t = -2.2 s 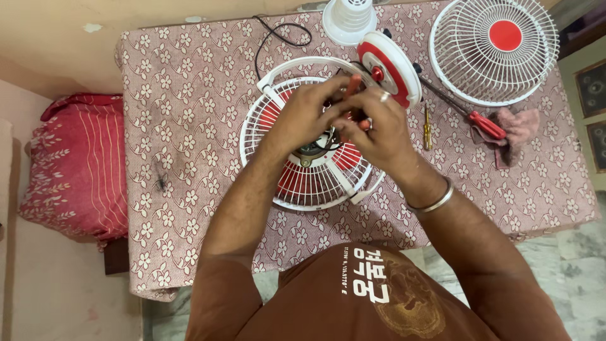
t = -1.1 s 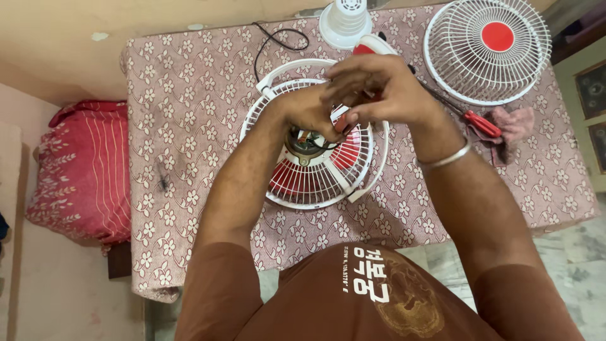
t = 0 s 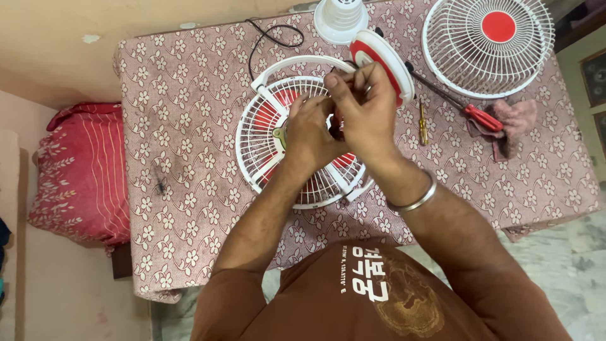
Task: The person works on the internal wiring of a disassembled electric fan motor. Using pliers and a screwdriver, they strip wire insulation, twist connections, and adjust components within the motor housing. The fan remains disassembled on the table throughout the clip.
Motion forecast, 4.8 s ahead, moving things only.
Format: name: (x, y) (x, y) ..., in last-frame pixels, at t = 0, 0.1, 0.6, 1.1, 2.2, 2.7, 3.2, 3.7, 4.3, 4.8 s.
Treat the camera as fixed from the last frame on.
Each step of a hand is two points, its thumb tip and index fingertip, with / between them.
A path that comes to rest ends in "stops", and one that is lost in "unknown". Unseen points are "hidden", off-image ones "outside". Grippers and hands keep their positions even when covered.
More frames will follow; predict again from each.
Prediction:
red-handled pliers: (338, 123) (338, 124) (345, 113) (339, 122) hidden (334, 123) (343, 127) (327, 123) (327, 137) (334, 138)
white and red fan body with exposed motor: (303, 140) (303, 140) (301, 143) (303, 143) (304, 147) (304, 155) (300, 146) stops
left hand: (355, 142)/(342, 108) (350, 143)/(344, 106) (335, 142)/(357, 89) (326, 144)/(341, 133) (357, 135)/(345, 98) (334, 151)/(335, 111) (329, 144)/(355, 122) (318, 157)/(320, 137) (332, 164)/(338, 115) (339, 168)/(334, 101)
right hand: (333, 79)/(356, 89) (336, 79)/(357, 91) (316, 127)/(316, 82) (364, 119)/(304, 101) (326, 77)/(349, 102) (325, 106)/(339, 62) (367, 111)/(305, 93) (336, 133)/(328, 114) (321, 116)/(349, 109) (335, 90)/(345, 103)

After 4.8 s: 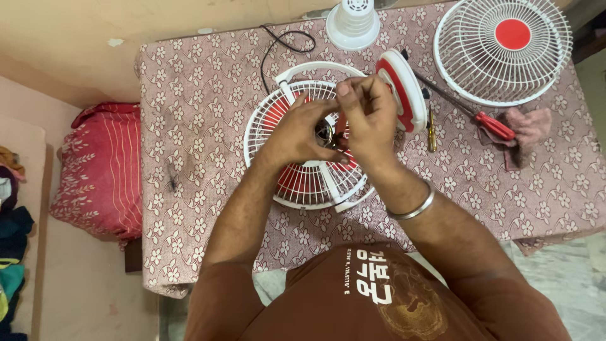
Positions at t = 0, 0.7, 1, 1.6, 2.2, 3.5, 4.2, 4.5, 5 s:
red-handled pliers: (341, 133) (337, 111) (343, 108) (345, 106) (341, 115) (340, 117) (342, 118) (339, 115) (343, 113)
white and red fan body with exposed motor: (311, 142) (310, 135) (309, 134) (310, 133) (311, 132) (313, 131) (313, 129) (312, 126) (313, 132)
left hand: (346, 164)/(343, 99) (333, 148)/(350, 97) (358, 149)/(356, 90) (348, 152)/(364, 106) (330, 156)/(344, 111) (310, 125)/(328, 108) stops
right hand: (342, 87)/(352, 100) (316, 132)/(312, 77) (332, 132)/(333, 76) (398, 70)/(316, 102) (365, 87)/(341, 102) (367, 104)/(350, 103) (361, 103)/(328, 102) (358, 99)/(336, 88) (374, 77)/(331, 78)

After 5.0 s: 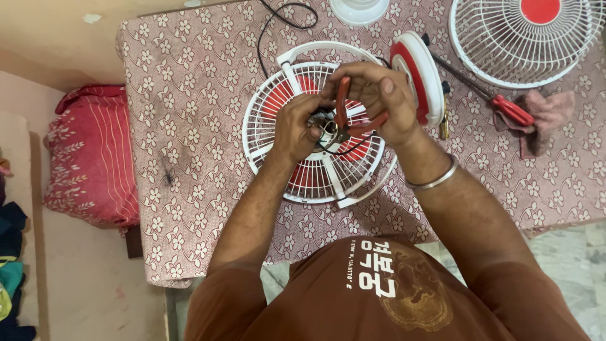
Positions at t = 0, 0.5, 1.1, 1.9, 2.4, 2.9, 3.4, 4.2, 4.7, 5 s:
right hand: (388, 80)/(335, 76) (377, 92)/(353, 79) (402, 89)/(336, 90) (414, 116)/(355, 86) (420, 77)/(340, 73) (390, 100)/(350, 83) (380, 109)/(366, 70) (382, 104)/(336, 101) (387, 110)/(352, 87) (386, 106)/(349, 78)

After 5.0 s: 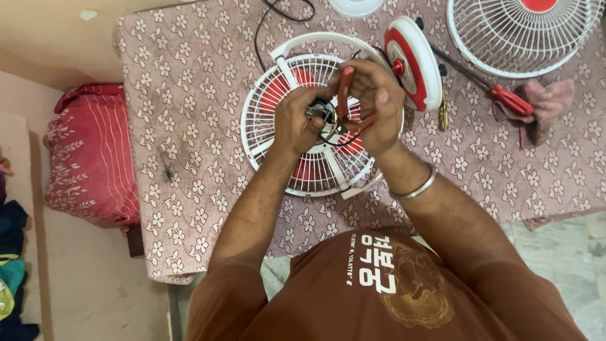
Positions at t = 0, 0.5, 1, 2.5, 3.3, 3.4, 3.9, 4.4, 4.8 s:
red-handled pliers: (348, 112) (349, 97) (347, 96) (356, 124) (465, 125) (480, 140) (459, 182) (488, 206) (490, 204)
white and red fan body with exposed motor: (313, 124) (313, 120) (310, 119) (313, 121) (319, 125) (324, 131) stops
left hand: (318, 119)/(328, 95) (318, 119)/(326, 94) (319, 120)/(325, 94) (320, 121)/(326, 97) (309, 114)/(327, 88) (292, 119)/(318, 74) (306, 150)/(266, 106) (332, 135)/(283, 92) (328, 145)/(279, 108)
right hand: (385, 91)/(347, 66) (382, 77)/(337, 69) (381, 97)/(360, 67) (370, 126)/(344, 108) (471, 83)/(460, 64) (435, 116)/(434, 95) (394, 194)/(396, 155) (396, 194)/(410, 159) (398, 195)/(408, 164)

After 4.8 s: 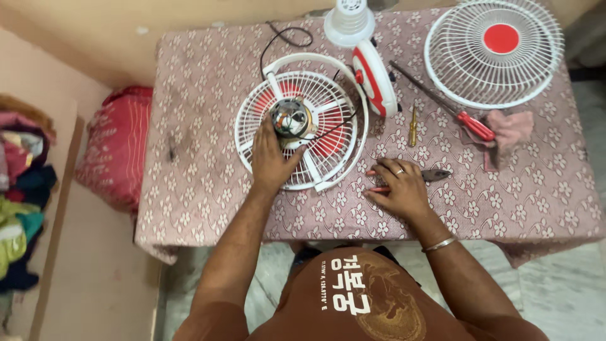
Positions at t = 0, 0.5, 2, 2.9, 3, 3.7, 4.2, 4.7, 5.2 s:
red-handled pliers: (411, 178) (402, 172) (388, 104) stops
small yellow screwdriver: (413, 127) (413, 127) (413, 127) (413, 127) (413, 127) (413, 127) (413, 127) (401, 115) (411, 114)
white and red fan body with exposed motor: (294, 124) (294, 124) (306, 114) (308, 107) (306, 106) (301, 103) stops
left hand: (305, 147)/(265, 114) (311, 161)/(271, 130) (324, 133)/(284, 87) (312, 164)/(301, 145) (312, 163)/(301, 145) (311, 164)/(300, 145) (311, 164)/(300, 145) (293, 157)/(279, 140) (318, 157)/(308, 140)
right hand: (365, 194)/(375, 169) (377, 184)/(385, 161) (377, 86)/(397, 56) (352, 145)/(357, 135) (349, 142)/(355, 131) (323, 101)/(323, 93) (324, 94)/(326, 83) (391, 116)/(398, 111) (406, 119)/(413, 106)

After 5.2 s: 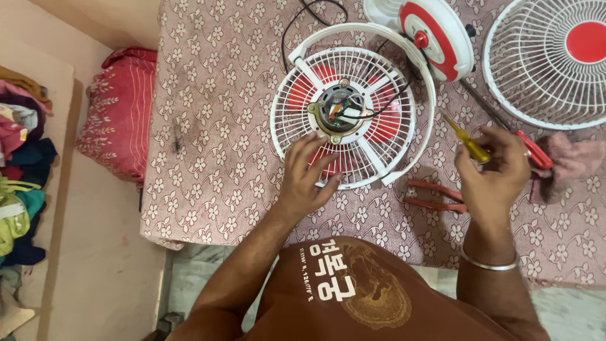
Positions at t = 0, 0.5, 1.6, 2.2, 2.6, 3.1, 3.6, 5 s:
red-handled pliers: (445, 199) (445, 199) (445, 199) (445, 199) (445, 199) (445, 199) (445, 199) (486, 169)
small yellow screwdriver: (468, 140) (409, 124) (382, 133) (373, 122) (372, 145) (425, 100) (458, 119) (290, 137)
left hand: (342, 173)/(335, 152) (355, 132)/(359, 107) (359, 153)/(354, 133) (357, 154)/(350, 140) (347, 131)/(342, 122) (350, 133)/(343, 126) (397, 188)/(387, 163) (285, 145)/(279, 134)
right hand: (462, 150)/(476, 137) (395, 129)/(391, 131) (363, 136)/(362, 134) (357, 123)/(358, 115) (359, 137)/(362, 125) (419, 90)/(411, 88) (454, 146)/(455, 135) (484, 151)/(467, 155)

